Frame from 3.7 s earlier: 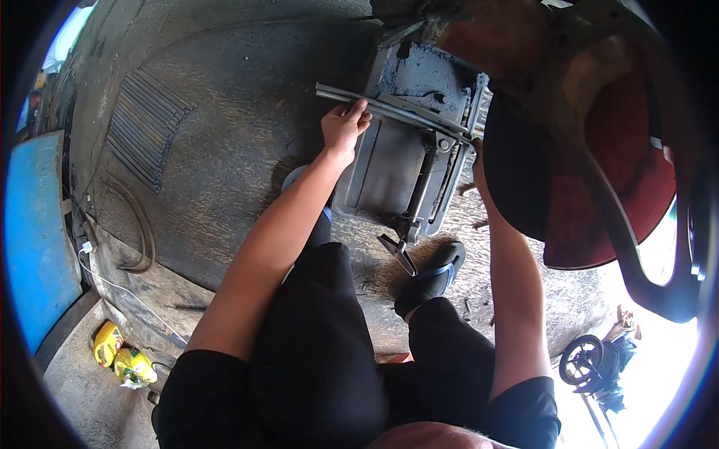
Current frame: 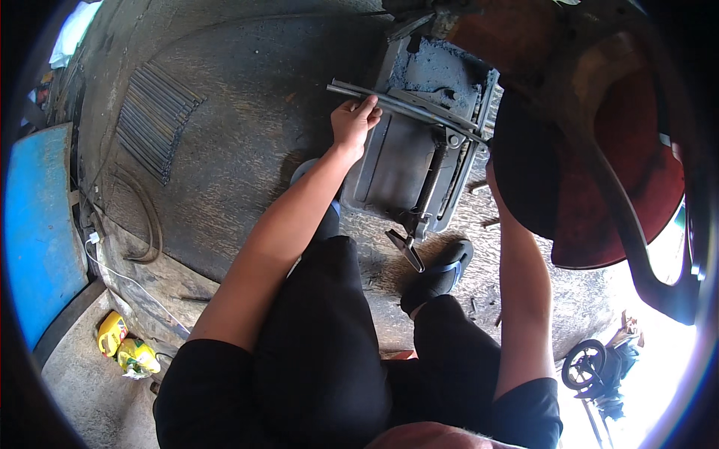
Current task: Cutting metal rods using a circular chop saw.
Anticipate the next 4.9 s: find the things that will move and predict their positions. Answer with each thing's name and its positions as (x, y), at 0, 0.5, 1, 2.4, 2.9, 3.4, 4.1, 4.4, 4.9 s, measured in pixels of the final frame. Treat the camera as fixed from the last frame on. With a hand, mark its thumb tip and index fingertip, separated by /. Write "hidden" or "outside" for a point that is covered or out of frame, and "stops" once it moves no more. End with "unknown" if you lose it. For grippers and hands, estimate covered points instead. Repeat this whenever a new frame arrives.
red chop saw head with handle: (593, 155) (593, 155) (593, 155) (593, 155) (625, 177) (388, 235) (329, 232) (328, 233) (339, 237)
left hand: (376, 98)/(370, 104) (376, 97)/(369, 104) (377, 98)/(370, 103) (369, 90)/(357, 100) (377, 93)/(375, 96) (382, 96)/(385, 98) (384, 94)/(386, 95) (375, 92)/(381, 92) (381, 90)/(386, 99)

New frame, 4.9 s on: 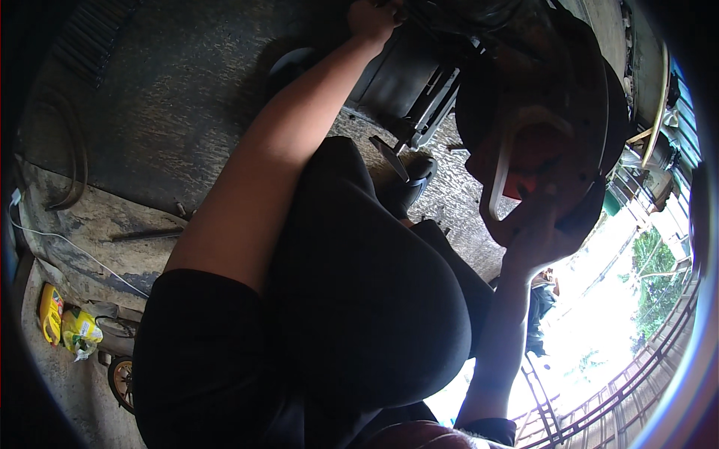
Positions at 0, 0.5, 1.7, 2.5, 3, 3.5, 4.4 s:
metal rod: hidden hidden outside (277, 7) (299, 26) stops
red chop saw head with handle: (541, 132) (548, 136) (594, 162) (558, 143) (546, 140) (563, 171) (545, 192)
metal vise screw handle: (390, 158) (390, 158) (390, 158) (390, 158) (374, 135) (380, 138) (394, 149)
left hand: (399, 0)/(400, 10) (402, 4)/(401, 5) (222, 3)/outside (383, 93)/(385, 77) (360, 112)/(364, 119) (376, 141)/(380, 139) (381, 161)/(388, 161)
right hand: (554, 182)/(596, 179) (553, 184)/(594, 178) (547, 175)/(588, 162) (542, 155)/(574, 153) (554, 161)/(580, 147) (601, 164)/(608, 146) (610, 179)/(611, 160)

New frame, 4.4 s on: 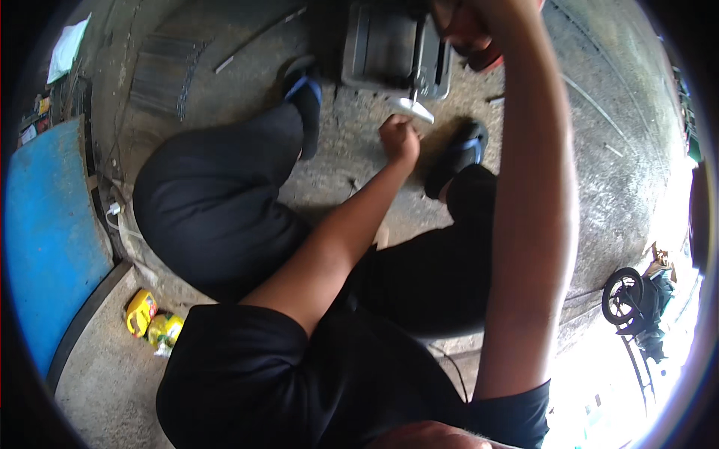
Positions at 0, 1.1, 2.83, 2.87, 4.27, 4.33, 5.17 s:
red chop saw head with handle: (481, 20) (469, 9) outside outside outside outside outside
metal vise screw handle: (412, 109) (404, 104) (403, 104) (402, 104) (396, 99) (403, 102) (411, 105)
left hand: (405, 123)/(410, 120) (434, 168)/(440, 167) (398, 105)/(402, 104) (396, 105)/(398, 104) (403, 102)/(403, 103) (406, 104)/(400, 103) (399, 94)/(409, 98)

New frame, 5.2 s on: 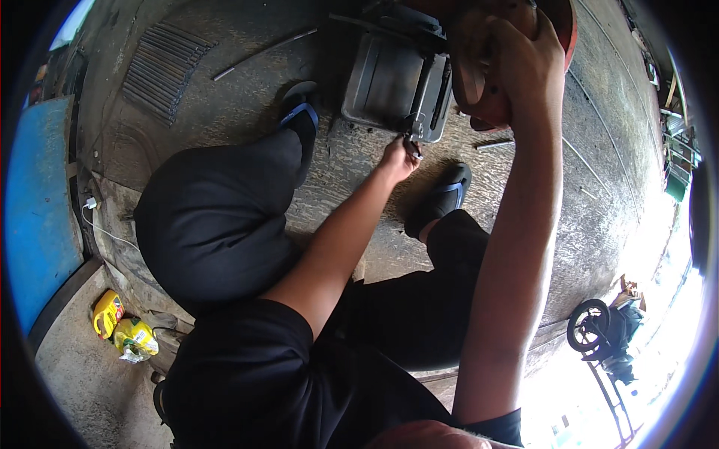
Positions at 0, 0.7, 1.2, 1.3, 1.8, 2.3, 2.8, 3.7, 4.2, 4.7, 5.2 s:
red chop saw head with handle: (508, 56) (505, 53) (514, 47) (514, 39) (508, 30) (512, 21) (522, 26) (530, 34) (517, 39) stops
metal vise screw handle: (411, 147) (405, 146) (407, 144) (403, 143) (398, 143) (394, 146) (403, 148) (409, 141) (403, 141) (408, 141) (409, 144)
left hand: (401, 134)/(411, 139) (415, 148)/(409, 142) (409, 144)/(406, 143) (403, 142)/(401, 143) (402, 142)/(420, 152) (403, 138)/(417, 151) (401, 136)/(415, 154) (417, 150)/(399, 151) (417, 144)/(394, 140) stops
right hand: (490, 11)/outside (489, 20)/(516, 5) (496, 2)/outside outside outside outside outside outside outside outside outside

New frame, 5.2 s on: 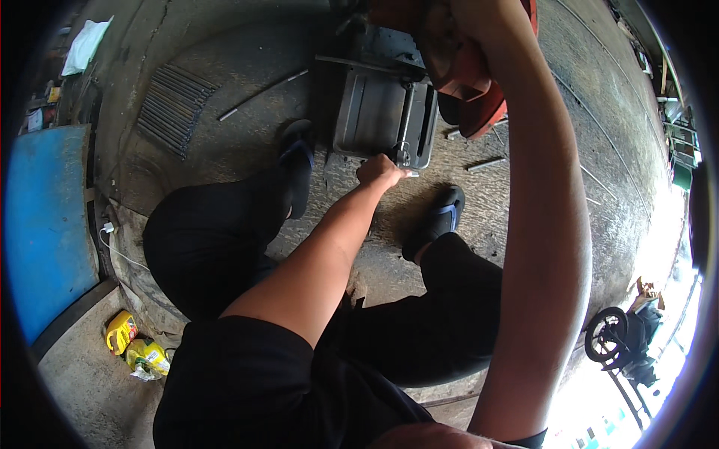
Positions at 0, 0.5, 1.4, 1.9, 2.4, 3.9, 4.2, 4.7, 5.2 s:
red chop saw head with handle: (472, 56) (463, 31) (470, 38) (480, 37) (468, 44) (464, 66) (462, 69) stops
left hand: (408, 173)/(383, 172) (385, 89)/(377, 100) outside outside (469, 10)/outside (448, 62)/(427, 30) (445, 65)/(426, 33) (448, 72)/(425, 37) (445, 75)/(425, 36)
right hand: (448, 2)/outside outside (507, 27)/outside (519, 23)/outside (501, 27)/(532, 5) (484, 76)/(515, 53) (482, 78)/(512, 55) (478, 84)/(510, 61) (475, 86)/(506, 65)

